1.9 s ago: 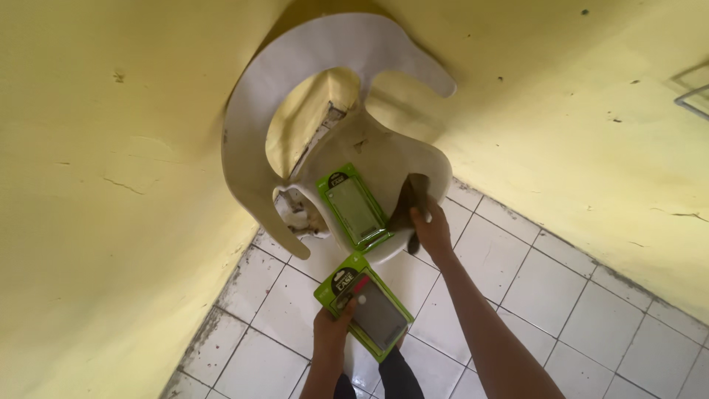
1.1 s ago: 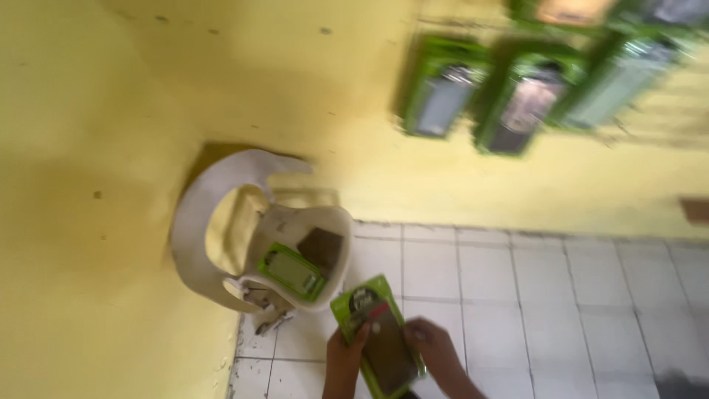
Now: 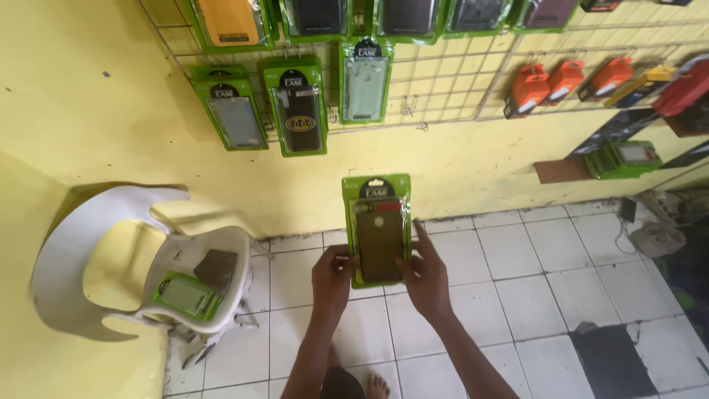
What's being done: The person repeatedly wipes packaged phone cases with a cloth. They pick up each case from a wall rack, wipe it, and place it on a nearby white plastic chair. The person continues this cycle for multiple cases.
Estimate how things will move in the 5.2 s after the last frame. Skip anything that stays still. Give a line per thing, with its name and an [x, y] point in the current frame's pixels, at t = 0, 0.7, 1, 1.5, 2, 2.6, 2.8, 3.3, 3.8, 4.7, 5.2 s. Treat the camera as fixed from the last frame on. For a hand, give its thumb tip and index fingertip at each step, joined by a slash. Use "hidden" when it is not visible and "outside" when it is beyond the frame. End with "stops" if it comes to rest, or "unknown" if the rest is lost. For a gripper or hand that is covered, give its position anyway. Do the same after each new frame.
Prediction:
dark brown cloth: [216, 269] [216, 269] [216, 269] [216, 269] [216, 269] [216, 269] [216, 269] [216, 269] [210, 270] [158, 284] [26, 358]
packaged gray phone case with red label: [379, 231] [379, 87] [380, 100] [326, 99] stops
packaged clear phone case: [185, 296] [185, 296] [185, 296] [185, 296] [185, 296] [185, 296] [186, 320] [185, 319] [180, 324] [184, 331] [183, 337]
left hand: [356, 259]/[353, 254] [350, 112]/[345, 106] [351, 122]/[346, 117] [314, 257]/[315, 252] outside [186, 363]/[173, 362] [178, 338]/[164, 343] [164, 323]/[158, 332] [163, 331]/[156, 333] [124, 376]/[141, 339] [107, 377]/[144, 343]
right hand: [399, 264]/[414, 226] [387, 117]/[394, 83] [383, 130]/[393, 97] [365, 274]/[374, 249] [272, 370]/[269, 346] [187, 345]/[181, 327] [187, 323]/[182, 305] [192, 303]/[195, 292] [221, 265]/[232, 264] [194, 258]/[187, 252] [72, 362]/[52, 302]

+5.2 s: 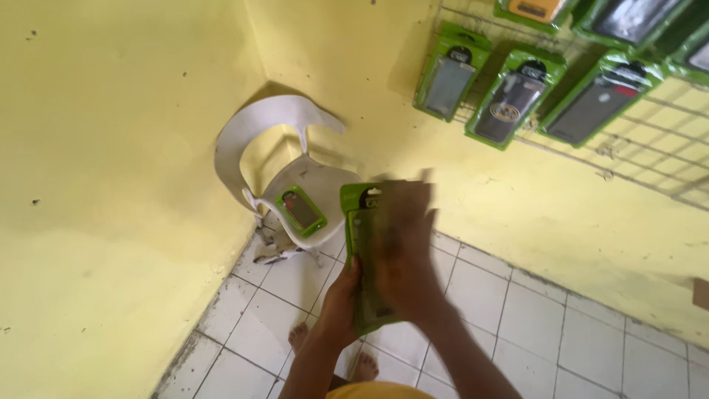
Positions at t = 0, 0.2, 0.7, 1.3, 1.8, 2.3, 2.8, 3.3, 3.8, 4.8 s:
dark brown cloth: [399, 222] [363, 239] [363, 298] [382, 243] [363, 205] [319, 275] [370, 257] [349, 223] stops
packaged clear phone case: [370, 257] [367, 246] [321, 221] [374, 252] [356, 257] [312, 256] [303, 251] [312, 246] [369, 207] [628, 212]
left hand: [351, 260]/[377, 248] [339, 264]/[364, 247] [295, 228]/[315, 211] [349, 262]/[381, 245] [330, 262]/[351, 250] [288, 260]/[308, 250] [289, 247]/[294, 246] [300, 244]/[305, 246] [367, 233]/[363, 202] [608, 226]/[631, 185]
right hand: [389, 240]/[409, 185] [338, 274]/[333, 229] [377, 311]/[360, 289] [383, 281]/[378, 244] [356, 227]/[356, 197] [313, 318]/[297, 294] [362, 233]/[370, 237] [360, 214]/[364, 204] [368, 221]/[365, 221] [637, 231]/[691, 203]

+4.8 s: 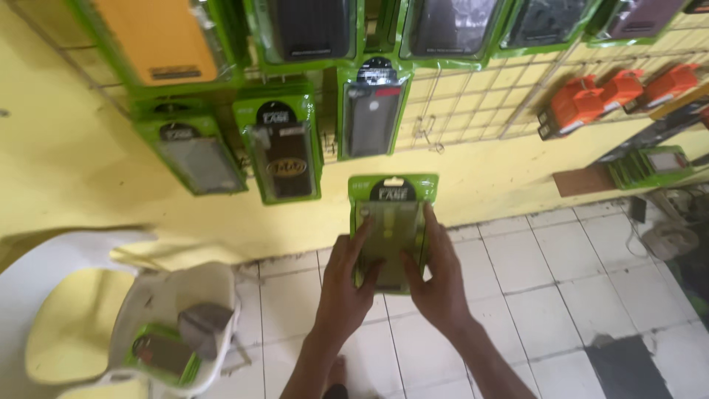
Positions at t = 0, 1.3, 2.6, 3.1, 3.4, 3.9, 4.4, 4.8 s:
dark brown cloth: [204, 328] [204, 328] [204, 328] [204, 328] [201, 309] [245, 319] [255, 318] [249, 354]
packaged clear phone case: [391, 233] [353, 109] stops
packaged dark phone case with red trim: [164, 355] [164, 355] [164, 355] [153, 370] [151, 387] outside [249, 388] [251, 364]
left hand: [379, 265]/[369, 216] [375, 209]/[354, 165] outside [157, 390]/[147, 394] outside/[145, 396] outside [236, 397]/[239, 361] outside/[261, 365]
right hand: [406, 255]/[429, 205] [396, 210]/[405, 167] [165, 383]/[162, 364] [163, 370]/[167, 347] [176, 333]/[189, 291] [237, 320]/[239, 316] [245, 372]/[223, 338] outside

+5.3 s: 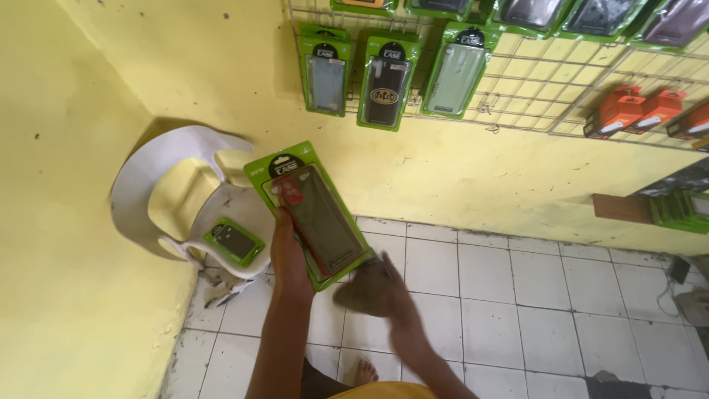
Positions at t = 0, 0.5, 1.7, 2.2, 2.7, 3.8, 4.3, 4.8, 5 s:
dark brown cloth: [363, 290] [391, 236] [338, 279] [368, 298] [316, 261] [265, 221] stops
packaged dark phone case with red trim: [309, 216] [374, 273] [315, 241] [304, 269] [234, 301] [257, 272] [384, 283] [497, 270] [502, 234]
left hand: [285, 211]/[304, 193] [371, 257]/[383, 236] [287, 236]/[316, 225] [271, 280]/[268, 268] [212, 289]/[217, 287] [237, 255]/[245, 253] [376, 260]/[379, 257] [499, 252]/[496, 247] [507, 214]/[499, 207]
right hand: [388, 292]/[378, 263] [386, 271]/[392, 235] [343, 307]/[335, 281] [359, 282]/[363, 271] [308, 247]/[312, 246] [285, 241]/[277, 253] [402, 278]/[401, 268] [520, 275]/[519, 263] [528, 236]/[528, 232]

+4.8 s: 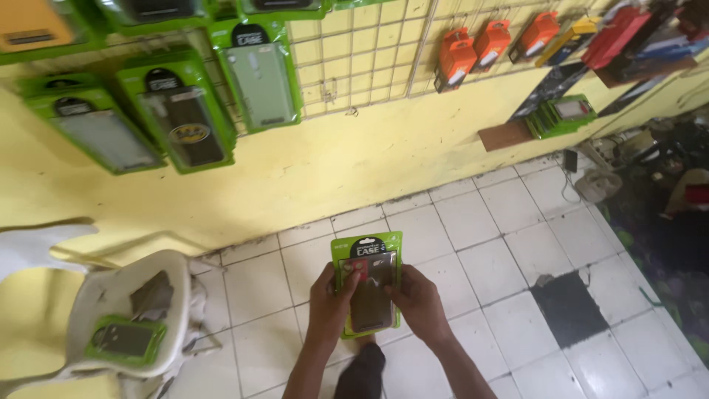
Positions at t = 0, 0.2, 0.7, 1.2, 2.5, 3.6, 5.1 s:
packaged dark phone case with red trim: [368, 285] [363, 251] [310, 154] [297, 80] [319, 86] [275, 83] [275, 83]
left hand: [357, 273]/[356, 266] [357, 226]/[349, 218] [279, 124]/[242, 100] [222, 66]/[184, 40] [231, 78]/[205, 52] [263, 219]/[242, 193] outside
right hand: [388, 285]/[386, 271] [386, 240]/[387, 234] [320, 139]/[318, 119] [272, 84]/[271, 64] [276, 92]/[282, 41] [325, 218]/[328, 194] outside/[132, 384]

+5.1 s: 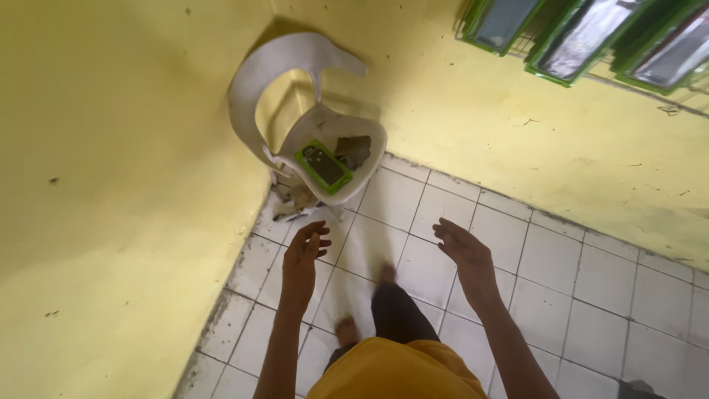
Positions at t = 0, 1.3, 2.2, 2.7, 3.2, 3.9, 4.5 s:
dark brown cloth: [353, 151] [353, 151] [361, 84] [341, 94] [371, 50] [347, 140] [355, 89]
packaged black phone case: [323, 167] [340, 163] [348, 113] [318, 88] [348, 113] [298, 100] [344, 123]
left hand: [316, 235]/[324, 223] [344, 167]/[332, 167] [348, 123]/[340, 111] [295, 77]/[322, 71] [324, 93]/[344, 88] [272, 88]/[294, 78] [344, 116]/[354, 110]
right hand: [447, 237]/[443, 221] [352, 161]/[351, 151] [369, 92]/[364, 77] [341, 135]/[324, 109] [368, 76]/[366, 55] [359, 155]/[350, 144] [362, 102]/[362, 85]

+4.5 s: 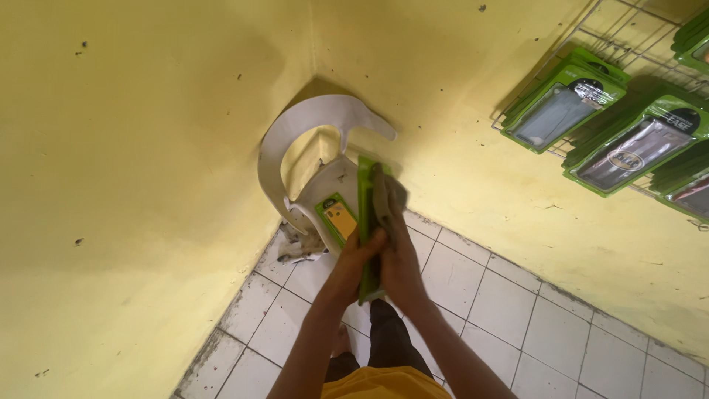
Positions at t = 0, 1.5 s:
packaged black phone case: [369, 229] [337, 233]
left hand: [371, 228]/[381, 216] [325, 232]/[332, 230]

